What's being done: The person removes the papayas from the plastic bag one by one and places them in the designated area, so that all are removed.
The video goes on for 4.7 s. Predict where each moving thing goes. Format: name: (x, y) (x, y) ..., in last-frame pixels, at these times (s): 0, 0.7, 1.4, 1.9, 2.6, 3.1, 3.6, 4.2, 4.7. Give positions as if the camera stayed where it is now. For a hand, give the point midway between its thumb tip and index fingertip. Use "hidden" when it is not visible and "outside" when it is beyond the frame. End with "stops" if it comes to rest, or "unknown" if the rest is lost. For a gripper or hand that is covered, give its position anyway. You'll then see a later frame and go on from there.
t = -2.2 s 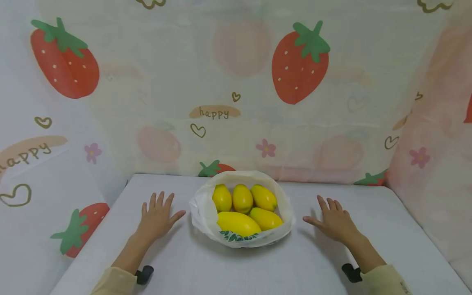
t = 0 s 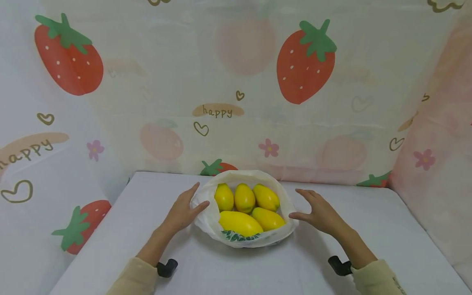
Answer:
small yellow papaya: (269, 220) (269, 220) (269, 220) (269, 220) (266, 220) (265, 220) (265, 218) (269, 215) (275, 210)
right hand: (286, 198) (273, 197) (259, 207) (258, 214) (258, 217) (258, 217) (259, 214) (262, 209) (267, 203)

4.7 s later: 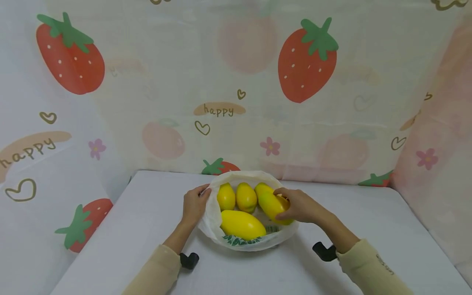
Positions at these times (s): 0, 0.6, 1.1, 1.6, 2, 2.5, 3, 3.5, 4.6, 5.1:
small yellow papaya: (277, 209) (280, 205) (285, 203) (291, 202) (293, 201) (300, 197) (306, 195) (310, 190) (319, 192) (318, 193)
right hand: (269, 202) (273, 199) (277, 198) (283, 197) (284, 196) (290, 191) (296, 189) (301, 185) (308, 186) (308, 187)

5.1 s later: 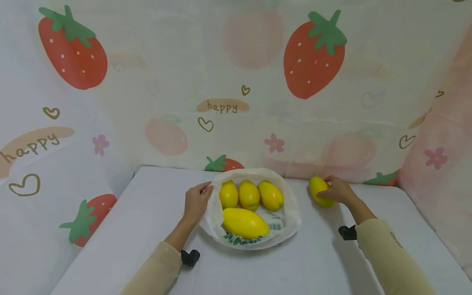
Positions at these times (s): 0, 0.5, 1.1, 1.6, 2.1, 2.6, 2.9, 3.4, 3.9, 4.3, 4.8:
right hand: (312, 185) (312, 185) (311, 184) (310, 183) (310, 183) (311, 179) (311, 176) (304, 172) (291, 172) (280, 175) (264, 183)

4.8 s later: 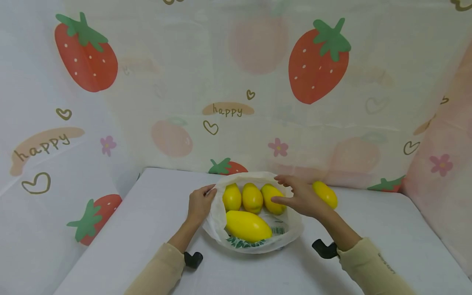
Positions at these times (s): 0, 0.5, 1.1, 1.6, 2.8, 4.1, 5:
right hand: (268, 186) (253, 198) (243, 208) (238, 216) (241, 221) (242, 219) (248, 210)

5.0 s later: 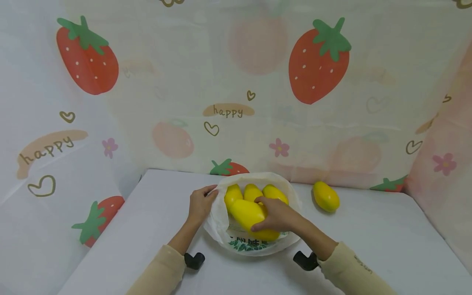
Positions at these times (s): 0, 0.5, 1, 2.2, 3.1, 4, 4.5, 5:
large yellow papaya: (254, 220) (263, 216) (268, 212) (271, 207) (283, 199) (307, 184) (324, 172) (336, 168)
right hand: (249, 211) (257, 206) (262, 204) (265, 197) (277, 190) (299, 176) (315, 166) (327, 162)

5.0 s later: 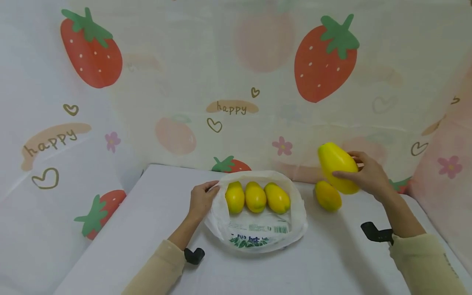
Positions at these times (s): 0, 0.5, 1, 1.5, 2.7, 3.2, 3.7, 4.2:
large yellow papaya: (339, 168) (356, 168) (363, 177) (363, 186) (358, 202) stops
right hand: (330, 161) (346, 161) (354, 170) (352, 178) (348, 191) stops

